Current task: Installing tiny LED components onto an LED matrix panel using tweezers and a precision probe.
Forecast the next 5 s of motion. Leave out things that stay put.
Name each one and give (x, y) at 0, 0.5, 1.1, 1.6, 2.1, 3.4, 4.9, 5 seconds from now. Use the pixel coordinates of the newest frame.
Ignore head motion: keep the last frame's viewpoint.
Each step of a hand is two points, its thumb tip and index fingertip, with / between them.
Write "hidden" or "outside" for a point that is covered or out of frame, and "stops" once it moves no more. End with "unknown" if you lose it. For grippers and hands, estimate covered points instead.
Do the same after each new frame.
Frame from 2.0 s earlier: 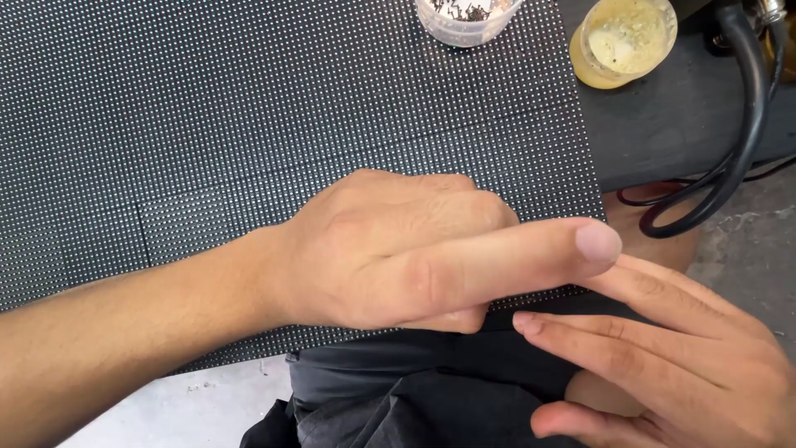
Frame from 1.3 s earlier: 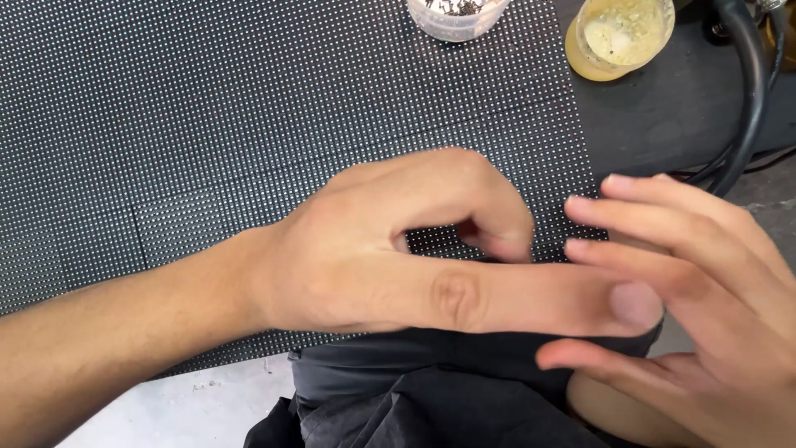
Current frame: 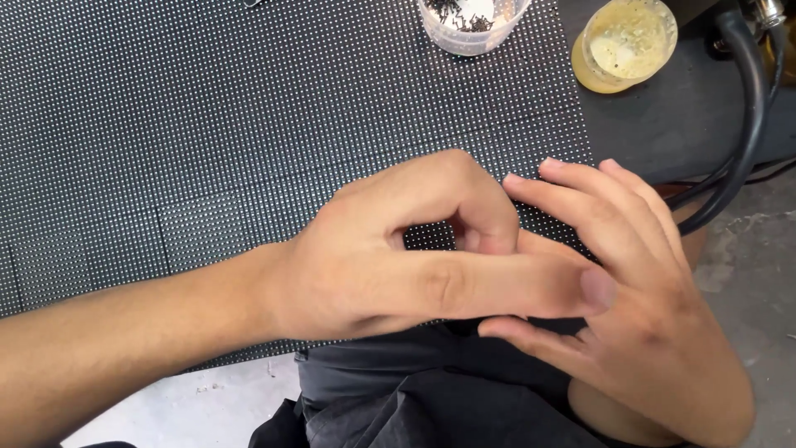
black precision screwdriver with magenta cap: hidden hidden hidden hidden hidden hidden (419, 81) (377, 49)
left hand: (503, 266)/(494, 270) (511, 290)/(535, 289) (507, 271)/(587, 273) (547, 282)/(608, 270) (537, 282)/(605, 281) (504, 259)/(591, 274) (446, 114)/outside (414, 56)/(399, 30)
right hand: (480, 320)/(517, 194) (482, 301)/(501, 215) (519, 301)/(560, 188) (556, 293)/(606, 166) (582, 288)/(610, 172) (719, 289)/(707, 250) (520, 367)/(545, 262) (484, 377)/(515, 269)

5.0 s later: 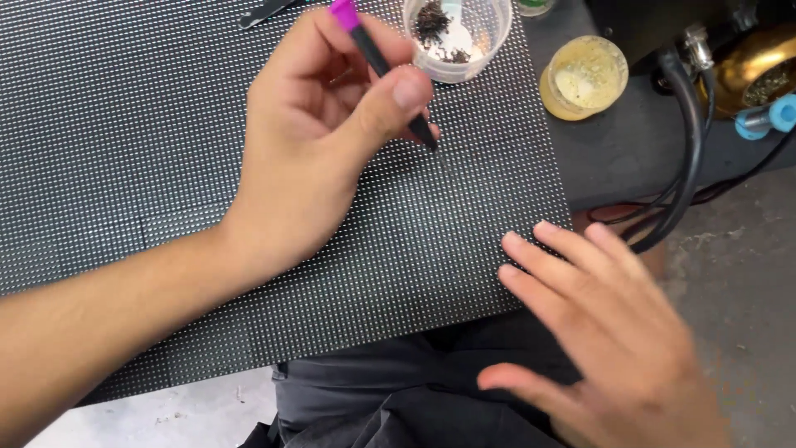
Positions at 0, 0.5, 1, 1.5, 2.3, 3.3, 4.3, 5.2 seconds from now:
black precision screwdriver with magenta cap: (383, 72) (353, 114) (340, 14) outside (303, 44) (336, 130) hidden hidden
left hand: (416, 80)/(403, 57) (409, 90)/(467, 91) outside outside outside (402, 180)/(352, 52) (427, 204)/(436, 140) (444, 196)/(441, 150)
right hand: (473, 376)/(500, 273) outside/(431, 330) outside/(565, 447) outside/(639, 169) (423, 418)/(485, 251) (370, 347)/(423, 209) (374, 337)/(425, 220) (375, 342)/(426, 222)

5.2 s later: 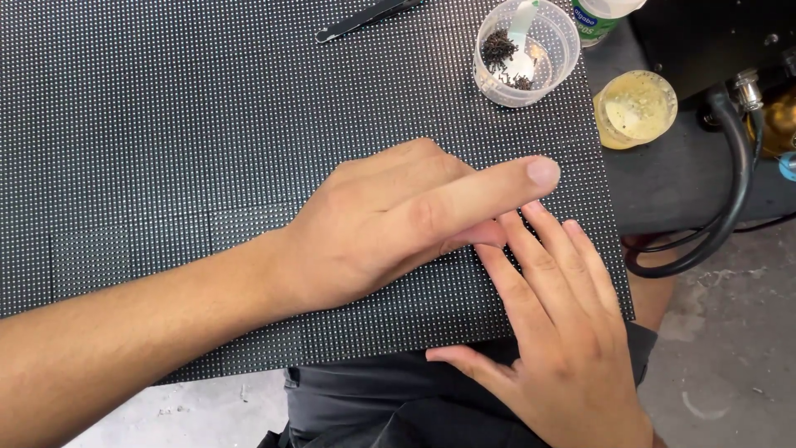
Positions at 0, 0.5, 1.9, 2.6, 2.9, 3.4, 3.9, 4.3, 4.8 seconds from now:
black precision screwdriver with magenta cap: hidden hidden (490, 197) (482, 204) (486, 191) (479, 183) (413, 76) (426, 75) (437, 82)
left hand: (510, 216)/(533, 175) (487, 213)/(538, 182) (490, 203)/(548, 175) (504, 241)/(550, 176) (497, 202)/(541, 163) (487, 195)/(545, 145) (419, 81)/outside (418, 86)/(440, 27) (428, 93)/(456, 51)
right hand: (425, 351)/(484, 239) (423, 351)/(484, 244) (421, 351)/(479, 233) (423, 352)/(481, 234) (423, 352)/(481, 234) (424, 353)/(477, 235) (430, 372)/(460, 275) outside (471, 384)/(506, 359)

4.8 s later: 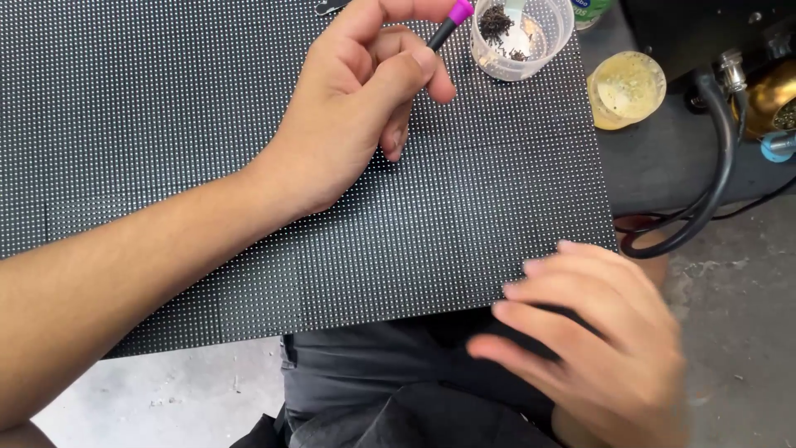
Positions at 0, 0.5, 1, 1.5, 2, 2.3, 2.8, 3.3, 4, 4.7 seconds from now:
black precision screwdriver with magenta cap: (435, 44) (435, 46) (440, 37) (443, 30) (437, 25) outside outside (454, 52) (454, 57) (459, 32)
clear plastic cup of tiny black parts: (521, 34) (521, 34) (521, 34) (521, 34) (521, 34) (521, 34) (526, 114) (513, 201) (504, 199) (496, 198)
left hand: (427, 54)/(454, 13) (428, 59)/(456, 15) (433, 49)/(460, 12) (438, 43)/(465, 2) (430, 35)/outside (427, 12)/outside outside (441, 65)/(458, 36) (445, 64)/(455, 44) (440, 45)/(458, 16)
right hand: (466, 342)/(500, 316) (498, 308)/(551, 259) (592, 288)/(720, 208) (503, 336)/(542, 236) (647, 322)/(632, 290) (566, 86)/outside (540, 158)/(546, 22) (566, 215)/(532, 124) (563, 211)/(531, 96) (666, 171)/(597, 47)

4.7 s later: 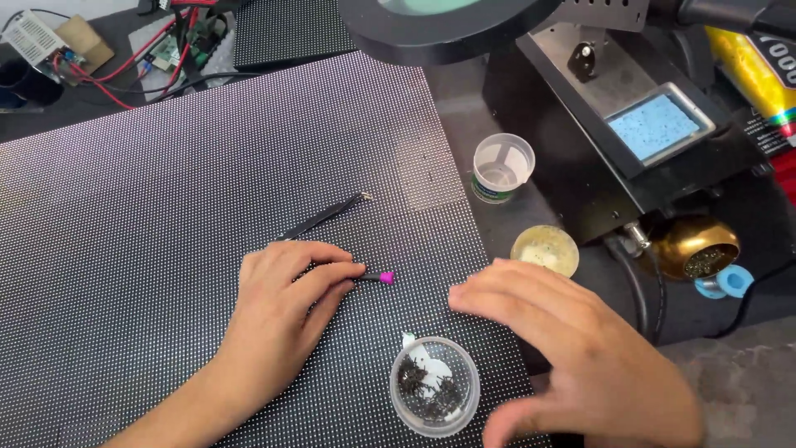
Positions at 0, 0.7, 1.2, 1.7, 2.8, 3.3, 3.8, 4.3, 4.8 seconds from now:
black precision screwdriver with magenta cap: (364, 276) (421, 132) (434, 5) hidden (381, 214) (381, 135) (384, 146) (400, 167) (399, 179)
black round magnifying lamp: (445, 17) outside hidden hidden hidden hidden hidden hidden hidden
left hand: (350, 288)/(361, 266) (448, 117)/(452, 60) outside unknown
right hand: (491, 442)/(452, 303) (452, 368)/(442, 301) outside/(421, 332) outside/(415, 344) outside/(395, 345) (444, 327)/(391, 316) (438, 279)/(405, 301) (433, 276)/(405, 299) (428, 292)/(404, 301)

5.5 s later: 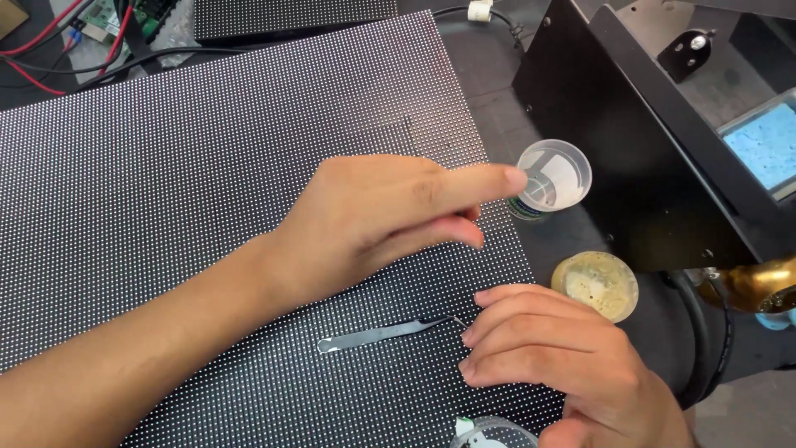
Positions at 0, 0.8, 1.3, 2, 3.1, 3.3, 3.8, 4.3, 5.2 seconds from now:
left hand: (476, 237)/(514, 183) (506, 236)/(539, 194) (503, 235)/(529, 178) (503, 228)/(532, 172) (494, 230)/(543, 188) (496, 225)/(532, 174) (504, 229)/(534, 168) (487, 219)/(526, 163) (502, 219)/(524, 154)
right hand: outside/(472, 382) outside/(477, 382) (617, 427)/(501, 381) (576, 411)/(519, 379) (620, 330)/(547, 315) (598, 319)/(553, 292) (581, 308)/(550, 286) (583, 304)/(553, 284) (582, 295)/(559, 282)

